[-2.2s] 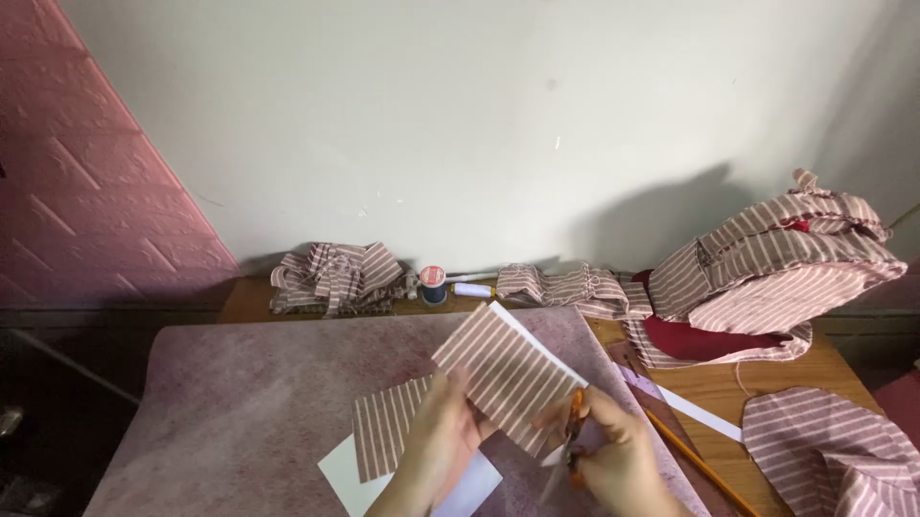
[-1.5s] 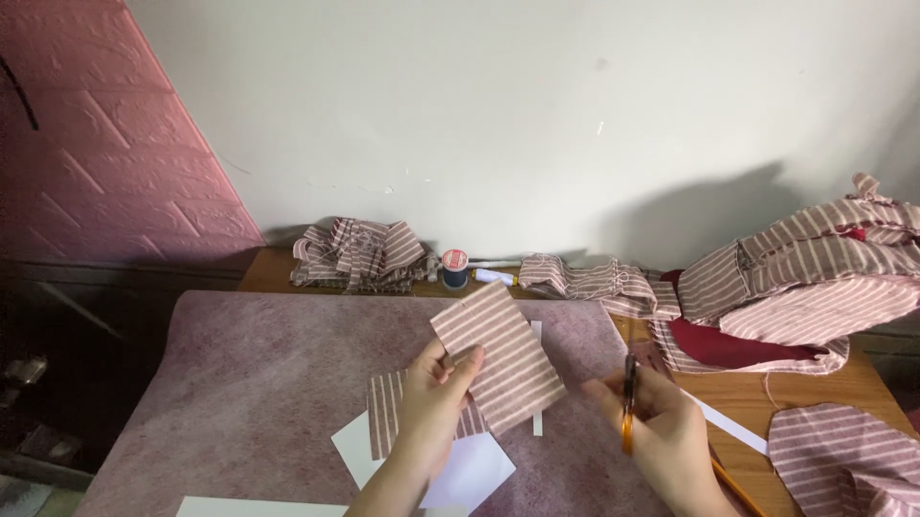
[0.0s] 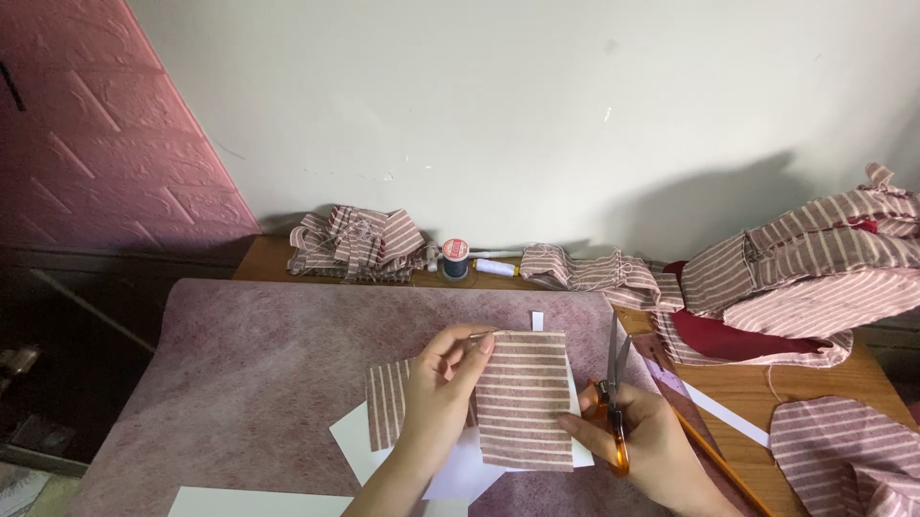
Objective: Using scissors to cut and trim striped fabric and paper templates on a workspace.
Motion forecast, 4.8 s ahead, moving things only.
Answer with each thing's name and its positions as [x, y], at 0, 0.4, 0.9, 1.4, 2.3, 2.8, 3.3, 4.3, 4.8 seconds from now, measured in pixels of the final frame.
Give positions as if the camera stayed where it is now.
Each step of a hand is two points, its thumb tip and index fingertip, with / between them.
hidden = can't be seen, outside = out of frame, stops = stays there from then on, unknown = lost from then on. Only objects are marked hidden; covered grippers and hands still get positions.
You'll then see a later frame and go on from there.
orange-handled scissors: [611, 402] [630, 391] [566, 472] [648, 407] [661, 390] [590, 415] [578, 412] [574, 400] [575, 400]
striped fabric rectangle: [522, 399] [536, 391] [519, 340] [482, 352] [479, 377] stops
white paper template card: [579, 424] [582, 382] [529, 391] [566, 355] [570, 359] [465, 302] [485, 313] stops
left hand: [490, 345]/[497, 339] [483, 343]/[489, 334] [495, 355]/[530, 368] [450, 337]/[414, 290] [528, 393]/[532, 375] [436, 320]/[443, 312] [458, 329]/[462, 324] stops
right hand: [563, 425]/[585, 421] [579, 411]/[592, 404] [592, 427]/[561, 420] [601, 395]/[613, 391] [584, 404]/[583, 373] [560, 456]/[575, 449] [554, 446]/[602, 465] [553, 430]/[594, 465] [558, 430]/[592, 460]

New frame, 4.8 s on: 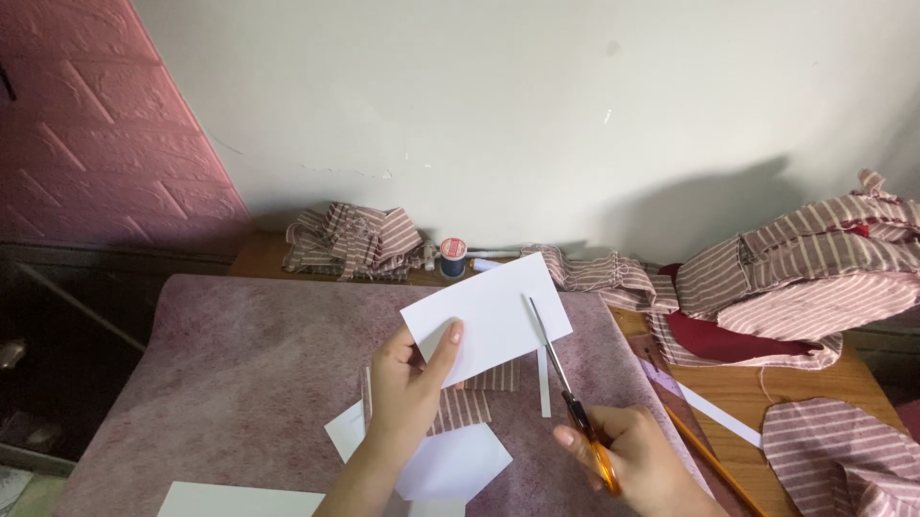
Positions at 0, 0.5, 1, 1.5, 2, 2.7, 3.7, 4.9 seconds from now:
orange-handled scissors: [572, 402] [572, 401] [570, 401] [571, 398] [569, 395] [572, 394] [619, 376] [564, 404]
white paper template card: [486, 319] [484, 319] [491, 325] [491, 325] [496, 334] [506, 347] [542, 439] [479, 319]
left hand: [460, 334]/[461, 324] [458, 333]/[459, 322] [464, 338]/[468, 327] [465, 338]/[469, 329] [472, 345]/[474, 334] [488, 351]/[491, 357] [535, 413]/[517, 423] [475, 335]/[479, 325]
right hand: [555, 432]/[589, 463] [557, 436]/[599, 467] [556, 431]/[597, 467] [557, 434]/[600, 464] [558, 432]/[588, 466] [565, 425]/[572, 450] [574, 419]/[602, 432] [547, 437]/[594, 456]

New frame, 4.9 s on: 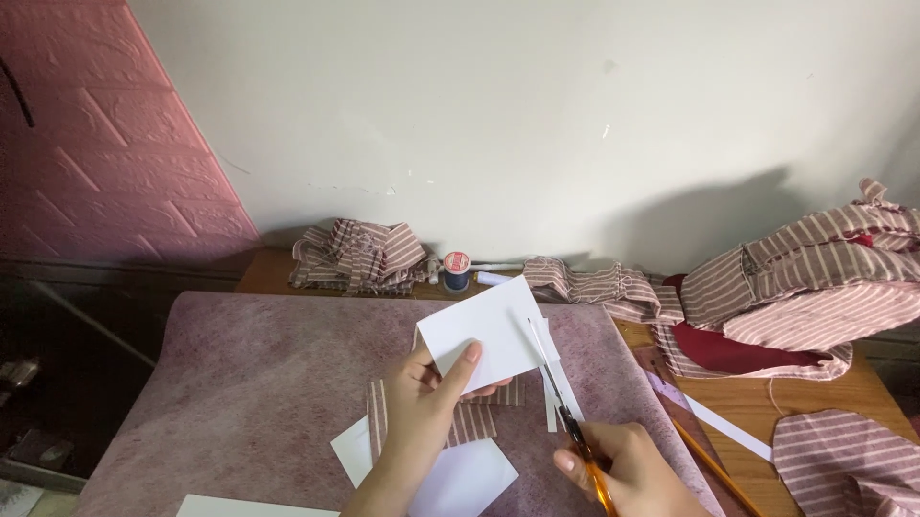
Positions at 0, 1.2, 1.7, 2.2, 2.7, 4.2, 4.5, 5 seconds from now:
orange-handled scissors: [569, 419] [671, 378] [689, 378] [667, 385] [683, 384] [562, 433] stops
striped fabric rectangle: [500, 393] [463, 363] [472, 364] [489, 417] [503, 396] [503, 423] stops
white paper template card: [482, 335] [555, 384] [563, 386] [545, 405] [560, 366] [461, 318] [481, 330] [481, 331]
left hand: [478, 351]/[482, 341] [455, 345]/[420, 322] [475, 368]/[472, 343] [482, 357]/[539, 363] [474, 361]/[442, 320] [451, 347]/[450, 378] [475, 358]/[471, 388] [475, 358]/[469, 393]
right hand: [553, 453]/[601, 472] [606, 394]/[612, 394] [617, 394]/[624, 392] [599, 406]/[610, 406] [609, 398]/[622, 401] [557, 476]/[575, 486] [553, 475]/[584, 484] [559, 470]/[589, 481]

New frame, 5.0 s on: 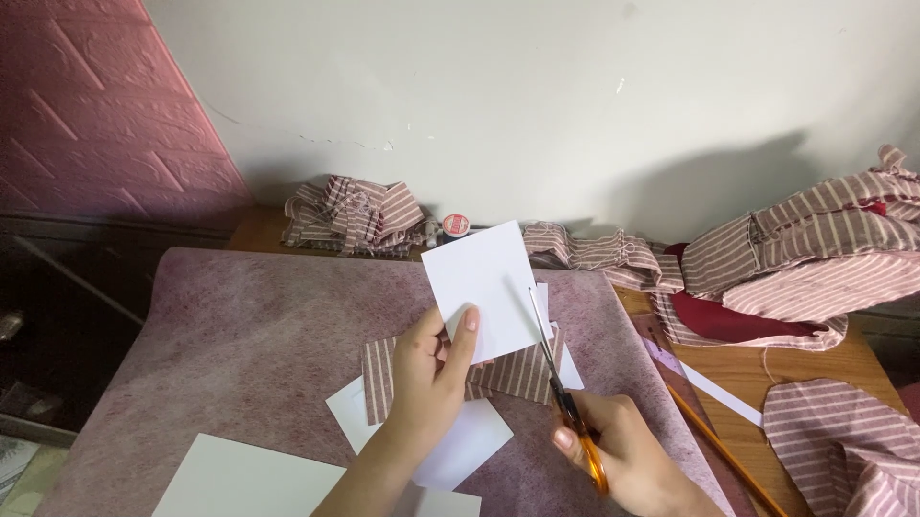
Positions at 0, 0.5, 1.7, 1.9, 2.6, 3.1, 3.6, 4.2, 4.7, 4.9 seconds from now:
orange-handled scissors: [561, 393] [558, 387] [559, 384] [560, 382] [563, 383] [572, 387] [581, 386] [635, 343] [636, 353] [646, 348]
white paper template card: [482, 292] [476, 287] [489, 299] [494, 301] [500, 309] [512, 320] [526, 331] [523, 329] [534, 332] [533, 331]
left hand: [475, 319]/[467, 354] [469, 315]/[454, 353] [481, 325]/[474, 356] [486, 326]/[479, 356] [492, 333]/[489, 355] [506, 342]/[494, 368] [520, 351]/[501, 382] [515, 347]/[495, 378] [528, 355]/[501, 389] [528, 357]/[533, 377]
right hand: [555, 431]/[584, 441] [553, 424]/[585, 443] [552, 421]/[576, 445] [552, 417]/[573, 442] [557, 420]/[573, 442] [564, 413]/[576, 437] [569, 407]/[577, 435] [634, 363]/[592, 389] [565, 393]/[567, 392] [582, 377]/[581, 383]

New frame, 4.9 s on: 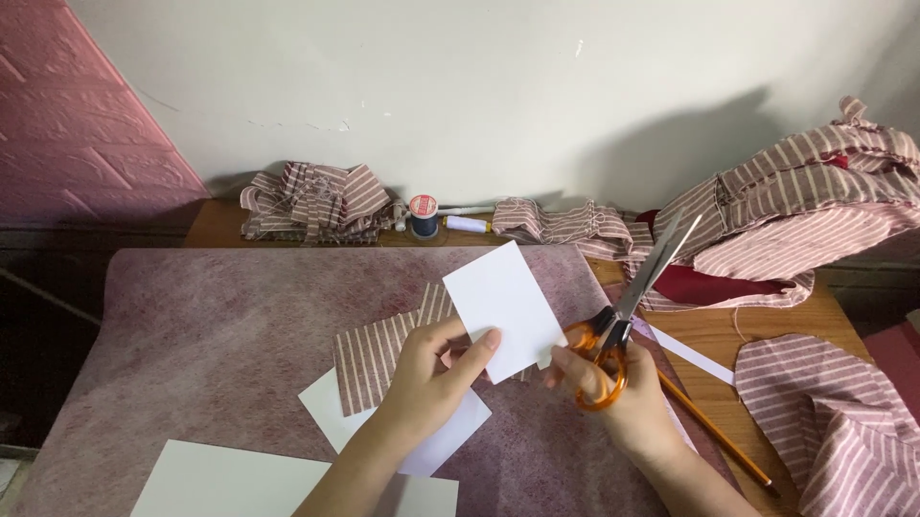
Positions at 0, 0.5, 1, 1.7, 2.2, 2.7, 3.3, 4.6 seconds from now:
orange-handled scissors: [618, 319] [671, 298] [665, 298] [675, 293] [697, 288] [699, 282] [638, 297] [537, 291]
striped fabric rectangle: [437, 303] [437, 303] [484, 332] [475, 328] [479, 330] [464, 320] [432, 353] [432, 353]
white paper template card: [505, 310] [559, 276] [550, 284] [557, 281] [579, 268] [585, 271] [528, 306] [450, 365]
white paper offcut strips: [537, 342] [537, 342] [537, 342] [537, 342] [537, 342] [537, 342] [537, 342] [512, 318]
left hand: [498, 337]/[505, 357] [452, 314]/[418, 290] [458, 318]/[452, 299] [437, 313]/[417, 299] [440, 316]/[422, 285] [441, 312]/[442, 304] [410, 280]/[415, 277] [437, 326]/[443, 322]
right hand: [556, 353]/[556, 358] [610, 311]/[613, 336] [606, 318]/[604, 334] [614, 310]/[612, 320] [630, 303]/[642, 320] [641, 300]/[653, 326] [584, 328]/[600, 328] [532, 332]/[531, 333]

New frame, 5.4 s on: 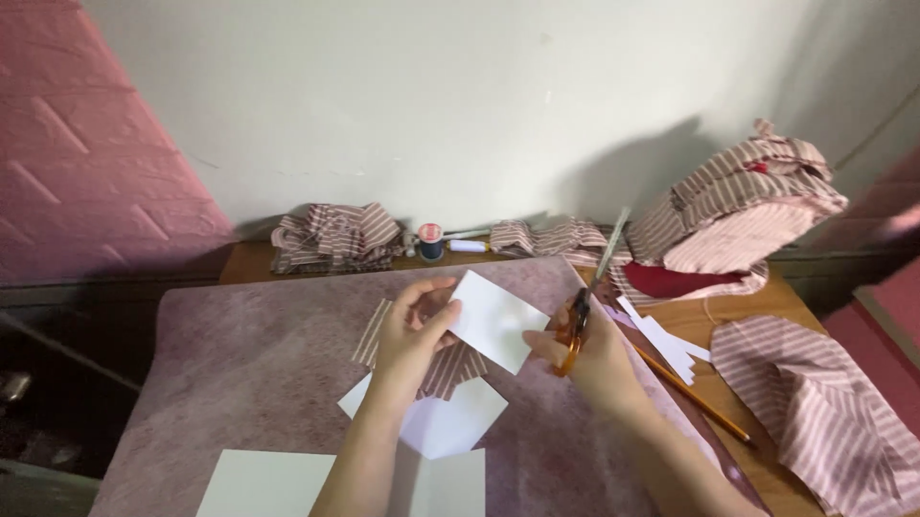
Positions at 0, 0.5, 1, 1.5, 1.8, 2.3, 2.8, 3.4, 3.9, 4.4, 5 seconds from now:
orange-handled scissors: [584, 304] [590, 302] [592, 306] [606, 300] [615, 302] [607, 305] [605, 302] [595, 301] [582, 316] [608, 297] [531, 353]
striped fabric rectangle: [451, 368] [433, 349] [476, 300] [476, 297] [490, 330] [501, 346] [505, 338] [507, 334] [497, 333] stops
white paper template card: [496, 320] [510, 318] [492, 339] [494, 341] [489, 331] [495, 348] [498, 343] [500, 336] [497, 338] [509, 302] [442, 262]
left hand: [459, 305]/[454, 286] [405, 319]/[390, 321] [448, 299]/[464, 289] [475, 333]/[474, 315] [470, 323]/[467, 309] [477, 337]/[478, 317] [478, 330]/[481, 307] [478, 319]/[478, 314] [479, 320]/[458, 296] [507, 321]/[485, 315] [429, 281]/[440, 291]
right hand: [526, 334]/[566, 328] [542, 327]/[571, 325] [530, 341]/[562, 333] [581, 305]/[559, 323] [539, 339]/[580, 331] [539, 346]/[576, 327] [544, 342]/[573, 321] [541, 336]/[575, 323] [544, 325]/[559, 309] [549, 324]/[583, 329] [507, 378]/[540, 394]

